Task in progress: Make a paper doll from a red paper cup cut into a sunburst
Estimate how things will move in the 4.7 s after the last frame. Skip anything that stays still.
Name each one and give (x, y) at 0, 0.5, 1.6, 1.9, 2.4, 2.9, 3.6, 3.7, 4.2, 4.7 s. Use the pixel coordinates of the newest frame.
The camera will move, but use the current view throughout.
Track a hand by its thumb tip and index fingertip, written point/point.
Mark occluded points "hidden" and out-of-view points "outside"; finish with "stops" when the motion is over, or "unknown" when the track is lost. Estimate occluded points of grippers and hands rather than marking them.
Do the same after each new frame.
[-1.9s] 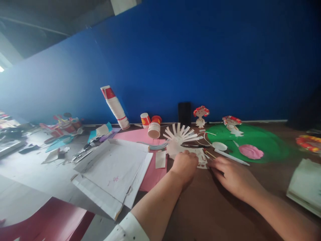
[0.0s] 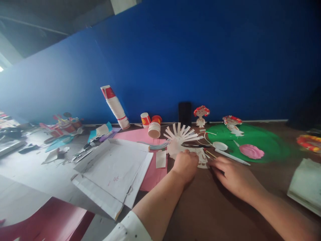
white marker pen: (233, 157) (233, 157) (233, 157) (233, 157) (233, 157) (233, 157) (230, 156) (229, 157) (231, 134) (217, 140)
left hand: (195, 162)/(195, 162) (194, 162)/(195, 162) (196, 161)/(195, 161) (201, 161)/(201, 162) (199, 163)/(201, 163) (200, 163)/(201, 164) (199, 165)/(200, 164) (199, 165)/(200, 164) stops
right hand: (214, 167)/(207, 167) (217, 167)/(204, 159) (215, 169)/(202, 164) (213, 169)/(203, 165) (216, 168)/(207, 166) (217, 168)/(207, 166) (231, 157)/(228, 154) (232, 157)/(227, 155) (223, 135)/(223, 140) (208, 141)/(207, 142)

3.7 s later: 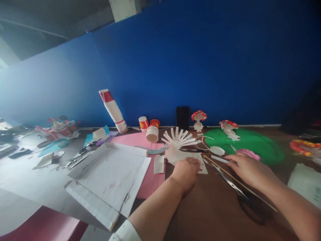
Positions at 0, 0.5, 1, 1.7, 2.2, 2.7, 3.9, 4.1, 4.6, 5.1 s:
white marker pen: (226, 161) (227, 139) (214, 145) (209, 148) (208, 149) (208, 149) (214, 155) (211, 162) (210, 160) (213, 155)
left hand: (197, 170)/(198, 169) (197, 171)/(199, 168) (199, 171)/(200, 170) (198, 169)/(199, 168) (197, 170)/(199, 168) (198, 169)/(199, 168) (198, 169)/(200, 169) (197, 169)/(200, 168) (196, 161)/(197, 164) (196, 164)/(197, 165)
right hand: (229, 162)/(225, 160) (220, 140)/(220, 145) (205, 146)/(204, 147) (202, 151)/(201, 151) (202, 151)/(201, 151) (201, 151)/(200, 151) (207, 153)/(202, 151) (204, 160)/(199, 158) (204, 160)/(201, 158) (206, 153)/(202, 152)

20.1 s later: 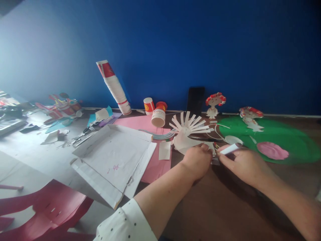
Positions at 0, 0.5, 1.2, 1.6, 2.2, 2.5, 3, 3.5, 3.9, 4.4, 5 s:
right hand: (220, 153)/(217, 156) (219, 152)/(216, 154) (219, 154)/(216, 158) (220, 155)/(219, 160) (220, 156)/(222, 162) (223, 152)/(220, 155) (222, 152)/(220, 156) (220, 153)/(216, 155) stops

